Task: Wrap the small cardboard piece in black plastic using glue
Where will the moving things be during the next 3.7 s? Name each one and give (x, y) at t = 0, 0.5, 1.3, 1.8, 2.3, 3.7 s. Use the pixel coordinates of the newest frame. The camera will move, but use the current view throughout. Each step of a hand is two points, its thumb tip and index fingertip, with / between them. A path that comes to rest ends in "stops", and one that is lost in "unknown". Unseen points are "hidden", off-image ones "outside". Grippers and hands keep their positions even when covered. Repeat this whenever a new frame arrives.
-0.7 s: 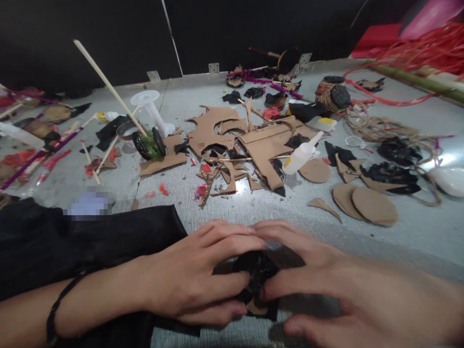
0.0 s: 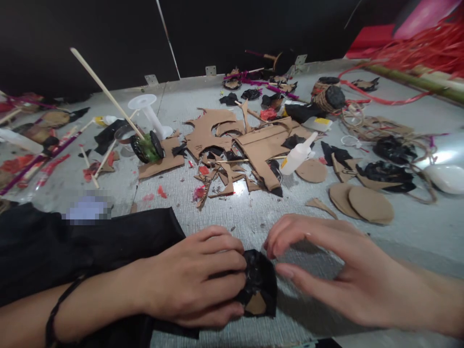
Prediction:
small cardboard piece wrapped in black plastic: (257, 283) (256, 274) (255, 272) (255, 274) (256, 273) (252, 277)
left hand: (248, 305)/(243, 286) (236, 275)/(238, 286) (234, 265)/(234, 269) (227, 263)/(238, 269) (232, 262)/(240, 265) (229, 262)/(233, 265)
right hand: (278, 265)/(277, 261) (281, 252)/(276, 255) (277, 260)/(276, 257) (275, 260)/(280, 259) (278, 245)/(273, 263) outside/(238, 261)

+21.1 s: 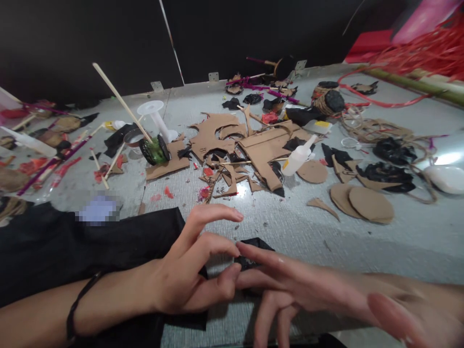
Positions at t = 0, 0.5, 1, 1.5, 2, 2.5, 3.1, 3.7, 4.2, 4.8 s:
white glue bottle with yellow label: (299, 158) (299, 158) (299, 158) (299, 158) (299, 158) (299, 158) (317, 180) (297, 217) (292, 221) (289, 224)
left hand: (231, 258)/(234, 259) (232, 257)/(240, 263) (228, 255)/(232, 265) (231, 260)/(228, 264) (242, 281)/(223, 280) (238, 253)/(252, 253) (248, 264)/(239, 265) (247, 271)/(242, 278) (251, 279)/(252, 261) (250, 277)/(251, 261)

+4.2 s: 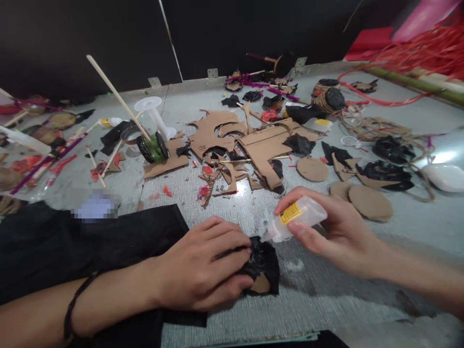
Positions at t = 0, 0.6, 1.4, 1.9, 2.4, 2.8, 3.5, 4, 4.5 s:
white glue bottle with yellow label: (294, 219) (291, 223) (288, 214) (290, 213) (286, 221) (285, 217) (290, 216) (287, 219) (285, 221)
left hand: (252, 278)/(253, 260) (251, 276)/(252, 260) (249, 270)/(252, 259) stops
right hand: (279, 224)/(282, 225) (276, 232)/(280, 232) (278, 218)/(285, 225) (279, 213)/(283, 222) (269, 227)/(285, 229) (270, 219)/(289, 229) (274, 213)/(298, 229) (273, 217)/(298, 233) (270, 219)/(294, 233)

